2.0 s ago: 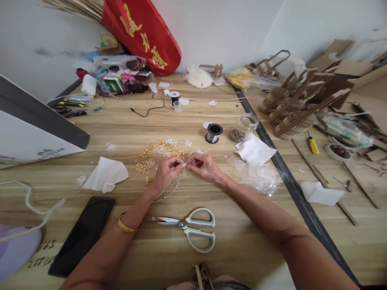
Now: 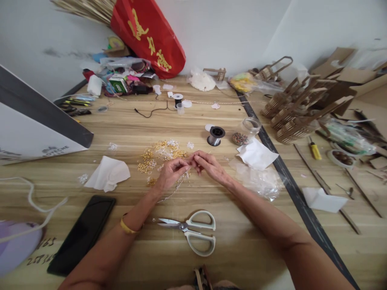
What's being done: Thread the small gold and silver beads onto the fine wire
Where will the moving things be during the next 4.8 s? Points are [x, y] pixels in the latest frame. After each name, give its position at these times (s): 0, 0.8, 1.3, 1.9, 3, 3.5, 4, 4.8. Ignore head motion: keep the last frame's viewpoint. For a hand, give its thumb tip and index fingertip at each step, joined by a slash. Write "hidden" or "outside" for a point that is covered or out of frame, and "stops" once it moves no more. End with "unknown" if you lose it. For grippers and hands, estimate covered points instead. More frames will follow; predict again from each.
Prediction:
left hand: [191, 168]/[188, 169] [190, 167]/[187, 168] [192, 169]/[189, 171] [187, 166]/[186, 166] [190, 170]/[188, 171] [190, 169]/[188, 170] [192, 171]/[189, 173] [194, 174]/[191, 178]
right hand: [194, 157]/[190, 162] [195, 154]/[200, 167] [193, 158]/[199, 170] [194, 158]/[198, 169] [190, 167]/[188, 165] [192, 165]/[191, 167] [190, 167]/[190, 169] [190, 165]/[188, 167]

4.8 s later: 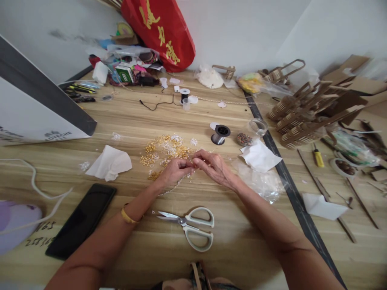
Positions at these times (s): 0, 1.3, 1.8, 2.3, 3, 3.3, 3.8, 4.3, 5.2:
left hand: [197, 170]/[194, 174] [194, 164]/[190, 165] [194, 165]/[191, 165] [191, 163]/[190, 162] [193, 165]/[190, 164] [193, 165]/[191, 165] [192, 165]/[191, 165] [191, 164]/[191, 164] [191, 165]/[193, 168]
right hand: [194, 161]/[192, 163] [195, 164]/[191, 163] [195, 162]/[195, 164] [192, 167]/[192, 167] [191, 169]/[193, 170] [192, 164]/[191, 159] [191, 165]/[192, 165] [192, 162]/[192, 163] [192, 164]/[189, 161]

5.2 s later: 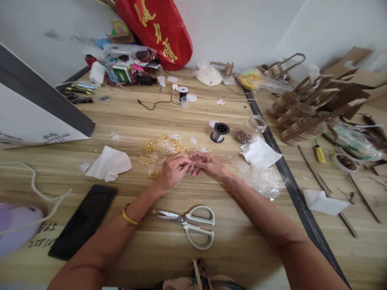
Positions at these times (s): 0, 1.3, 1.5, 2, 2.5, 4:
left hand: [190, 164]/[192, 167] [191, 162]/[190, 162] [191, 160]/[189, 162] [190, 158]/[186, 160] stops
right hand: [191, 163]/[188, 160] [192, 159]/[192, 162] [192, 158]/[191, 161] [194, 156]/[193, 158] stops

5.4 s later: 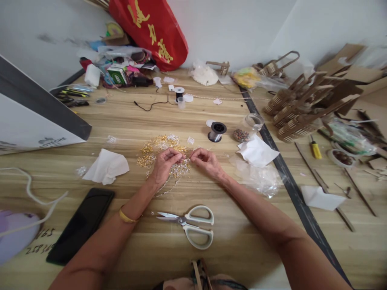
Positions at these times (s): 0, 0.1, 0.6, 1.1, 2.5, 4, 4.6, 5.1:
left hand: [183, 156]/[180, 156] [183, 156]/[181, 156] [187, 159]/[185, 160] [190, 162]/[188, 163] [187, 159]/[185, 160] [188, 162]/[185, 161] [189, 163]/[186, 164] [187, 160]/[185, 160]

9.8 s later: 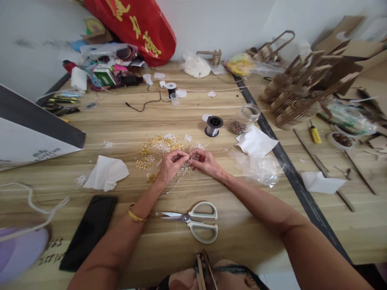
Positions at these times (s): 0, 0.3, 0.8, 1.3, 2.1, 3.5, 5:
right hand: [188, 162]/[188, 158] [189, 157]/[191, 159] [189, 158]/[189, 161] [187, 164]/[190, 160] [191, 159]/[191, 165] [187, 167]/[186, 166] [187, 156]/[183, 153]

